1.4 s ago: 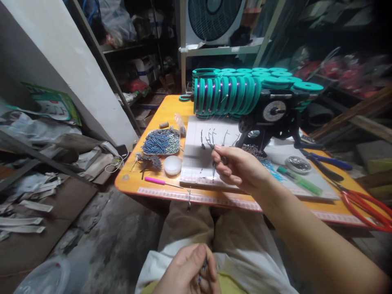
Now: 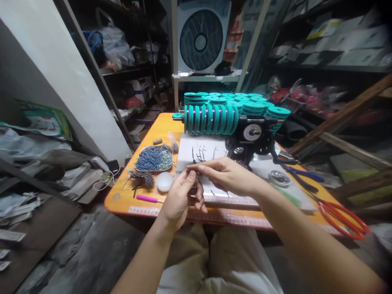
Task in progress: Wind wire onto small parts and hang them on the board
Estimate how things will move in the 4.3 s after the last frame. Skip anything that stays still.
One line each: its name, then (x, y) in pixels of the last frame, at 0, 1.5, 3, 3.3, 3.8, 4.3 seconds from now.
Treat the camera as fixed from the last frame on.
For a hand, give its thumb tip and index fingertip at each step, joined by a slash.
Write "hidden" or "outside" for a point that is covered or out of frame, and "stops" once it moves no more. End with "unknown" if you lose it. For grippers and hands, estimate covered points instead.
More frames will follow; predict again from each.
slim dark rig part on thin line: (197, 181) (196, 263) (194, 245) (195, 245) (197, 246) (199, 246)
left hand: (196, 171)/(201, 182) (193, 238)/(203, 259) (192, 253)/(194, 268) (188, 195)/(189, 176) (203, 178)/(209, 190) (200, 220)/(206, 241)
right hand: (198, 168)/(191, 168) (200, 155)/(203, 173) (203, 153)/(203, 170) (201, 160)/(194, 161) (202, 149)/(203, 165) (200, 148)/(204, 164)

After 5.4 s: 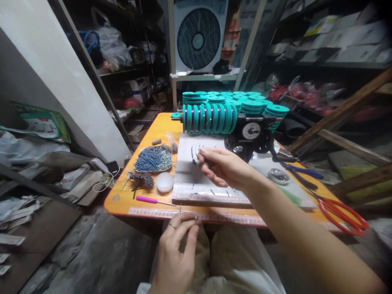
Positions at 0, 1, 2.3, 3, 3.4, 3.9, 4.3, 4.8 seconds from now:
dark sinker rig on thin line: (194, 159) (194, 159) (194, 159) hidden hidden (209, 185) (210, 195) (214, 265)
slim dark rig part on thin line: hidden hidden (199, 224) (191, 222) (191, 219) (191, 218) stops
left hand: (198, 227)/(201, 224) (206, 202)/(213, 212) (200, 222)/(204, 215) (194, 226)/(195, 234) (187, 228)/(191, 224) (197, 208)/(193, 182) (209, 190)/(218, 210) (210, 250)/(221, 279)
right hand: (200, 150)/(198, 163) (203, 144)/(206, 160) (210, 143)/(198, 150) (191, 149)/(190, 145) (193, 145)/(193, 138) (207, 149)/(201, 163) (209, 153)/(200, 169) (213, 158)/(215, 173)

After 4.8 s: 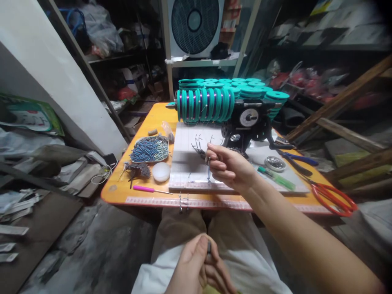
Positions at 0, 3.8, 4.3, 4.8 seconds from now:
dark sinker rig on thin line: (209, 247) (213, 173) stops
right hand: (208, 146)/(211, 161) (252, 190)/(247, 189) (248, 210)/(245, 206) (233, 223)/(230, 213)

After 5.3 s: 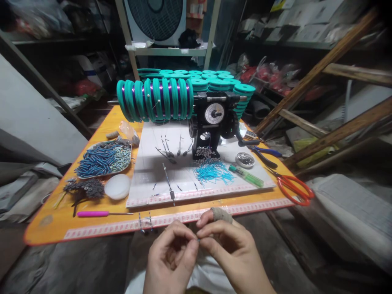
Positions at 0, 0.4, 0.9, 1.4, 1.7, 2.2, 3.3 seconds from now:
small blue tube on thin line: (199, 239) (200, 239) (206, 234) (211, 229) (211, 231) (208, 232) hidden
left hand: (200, 237)/(195, 244) (197, 235)/(190, 245) (199, 243)/(198, 244) (193, 234)/(191, 236) (200, 237)/(203, 242) (197, 239)/(201, 244) (194, 249)/(202, 238)
right hand: (199, 244)/(197, 240) (197, 251)/(196, 232) (192, 243)/(188, 238) (205, 235)/(204, 232) (204, 235)/(203, 237) (200, 237)/(199, 239) (201, 241)/(200, 243)

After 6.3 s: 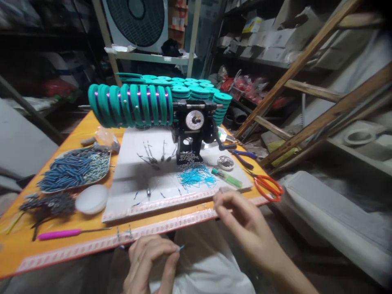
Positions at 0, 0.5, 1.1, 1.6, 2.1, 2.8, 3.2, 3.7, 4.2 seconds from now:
small blue tube on thin line: (181, 247) (178, 255) (182, 257) (177, 260) (174, 260) hidden hidden hidden hidden
left hand: (171, 253)/(171, 254) (168, 258)/(169, 260) (176, 261)/(176, 261) (172, 263)/(174, 257) (164, 264)/(168, 263) (147, 240)/(156, 236) (140, 241)/(152, 230) (138, 241)/(154, 228) (138, 241)/(155, 224)
right hand: (218, 209)/(216, 210) (191, 246)/(192, 247) (190, 260)/(185, 261) (179, 255)/(179, 260) (183, 258)/(178, 258) (206, 219)/(200, 210) (177, 247)/(167, 223) (203, 239)/(196, 215) (206, 241)/(200, 215)

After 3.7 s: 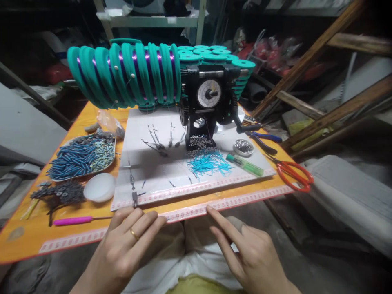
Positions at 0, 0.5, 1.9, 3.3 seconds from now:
left hand: (148, 233)/(164, 219) (149, 232)/(165, 216) (151, 227)/(164, 218) (159, 254)/(151, 248)
right hand: (218, 232)/(210, 207) (222, 234)/(215, 207) (221, 237)/(216, 211) (174, 256)/(164, 247)

